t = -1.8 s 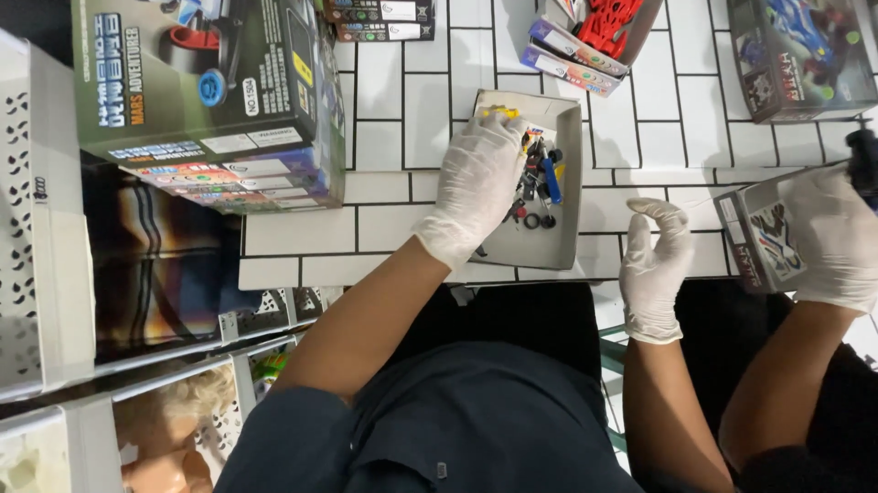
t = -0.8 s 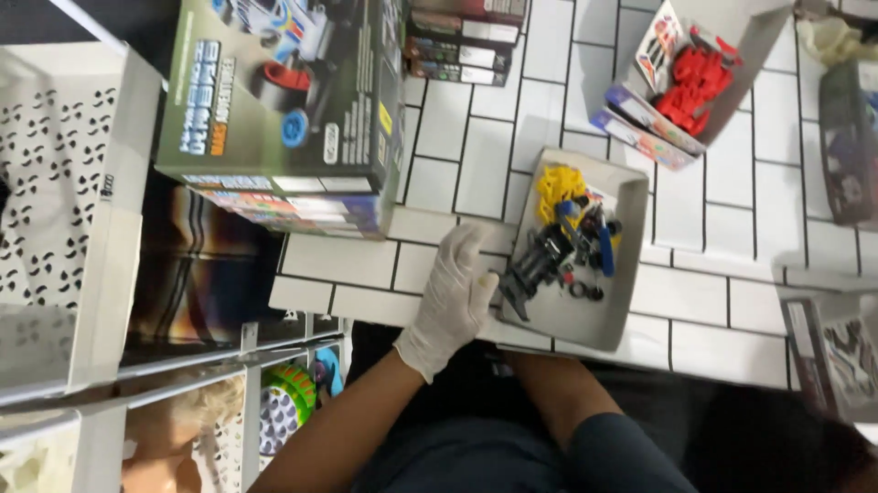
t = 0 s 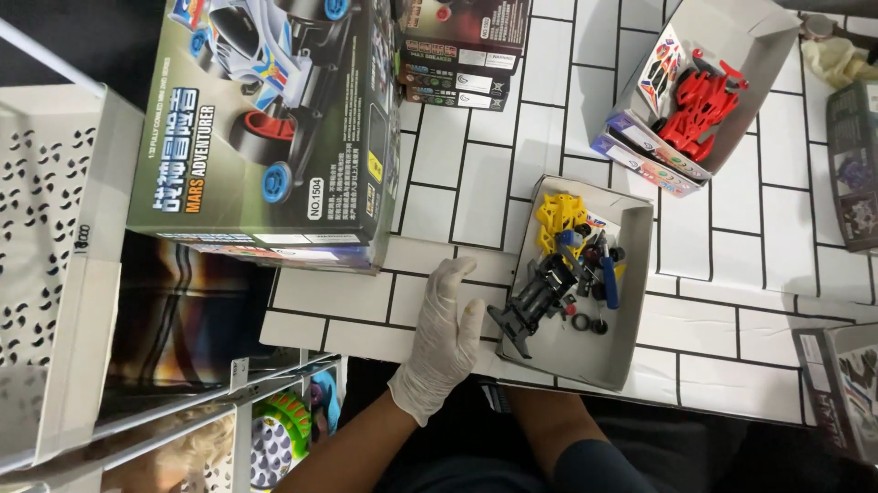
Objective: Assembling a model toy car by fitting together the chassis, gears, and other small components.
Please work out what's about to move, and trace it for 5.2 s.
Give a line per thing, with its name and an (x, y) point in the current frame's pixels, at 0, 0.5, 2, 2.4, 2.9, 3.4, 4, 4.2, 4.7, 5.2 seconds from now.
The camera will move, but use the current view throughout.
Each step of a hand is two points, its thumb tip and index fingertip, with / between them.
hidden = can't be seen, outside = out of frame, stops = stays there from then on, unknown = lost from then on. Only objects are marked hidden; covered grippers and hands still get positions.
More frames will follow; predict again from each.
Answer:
black toy car chassis: (534, 301) (534, 301) (553, 311) (547, 331) (550, 338) (547, 327) (549, 335) (546, 332) (538, 337) (536, 337)
left hand: (475, 300)/(473, 263) (490, 306)/(489, 275) (522, 350)/(516, 338) (560, 340)/(554, 293) (562, 329)/(561, 319) (557, 333)/(555, 326) (563, 335)/(566, 329) (564, 340)/(566, 319) (561, 336)/(564, 312) (558, 345)/(557, 329)
right hand: (493, 335)/(492, 339) (476, 369)/(471, 370) (618, 336)/(662, 289) (572, 329)/(603, 277) (569, 331)/(572, 320) (569, 330)/(578, 328) (574, 332)/(581, 331) (573, 324)/(580, 333) (596, 319)/(598, 302) (572, 334)/(568, 331)

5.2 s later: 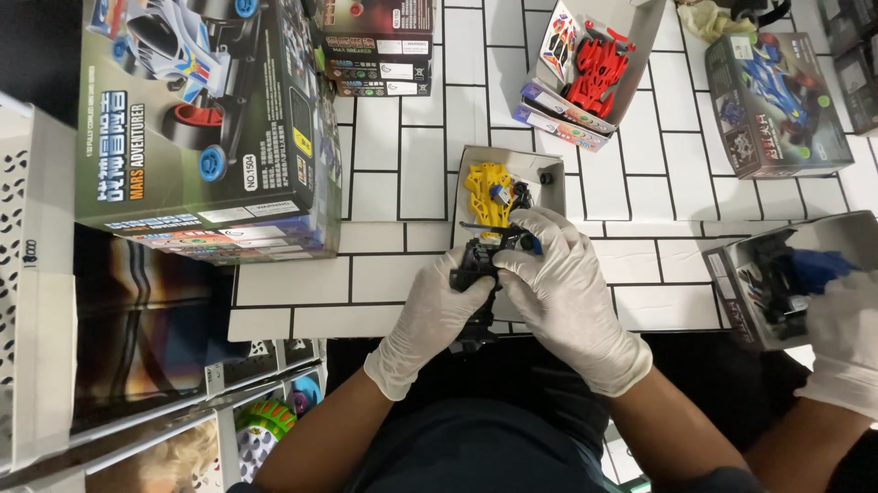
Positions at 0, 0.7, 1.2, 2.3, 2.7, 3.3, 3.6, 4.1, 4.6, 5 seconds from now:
black toy car chassis: (479, 279) (477, 268) (469, 265) (474, 266) (479, 266) (495, 247) (491, 252) (496, 241) (508, 243) (486, 241)
left hand: (496, 279)/(494, 267) (483, 274)/(477, 271) (476, 273)/(467, 265) (487, 277)/(477, 272) (479, 269)/(488, 266) (491, 266)/(497, 257) (493, 265)/(504, 261) (495, 265)/(495, 248) (506, 271)/(503, 225) (479, 256)/(492, 236)
right hand: (504, 265)/(500, 263) (496, 268)/(499, 246) (482, 256)/(489, 263) (499, 269)/(500, 262) (504, 248)/(509, 252) (506, 243)/(511, 247) (502, 247)/(508, 252) (510, 235)/(514, 242) (513, 238)/(516, 245) (525, 232)/(533, 224)

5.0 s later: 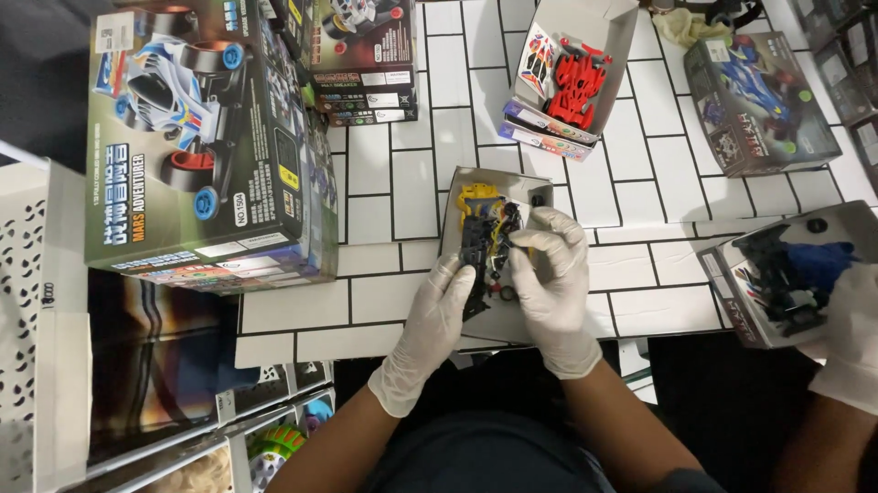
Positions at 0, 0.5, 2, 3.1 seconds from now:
black toy car chassis: (476, 255) (480, 254) (507, 298) (507, 298)
cardboard tray with yellow car body and parts: (495, 257) (495, 257) (506, 270) (516, 269)
left hand: (470, 270)/(482, 249) (475, 275)/(491, 259) (444, 192)/(447, 184) (464, 176)/(465, 181)
right hand: (511, 244)/(518, 236) (489, 248)/(499, 239) (547, 239)/(563, 245) (498, 188)/(501, 180)

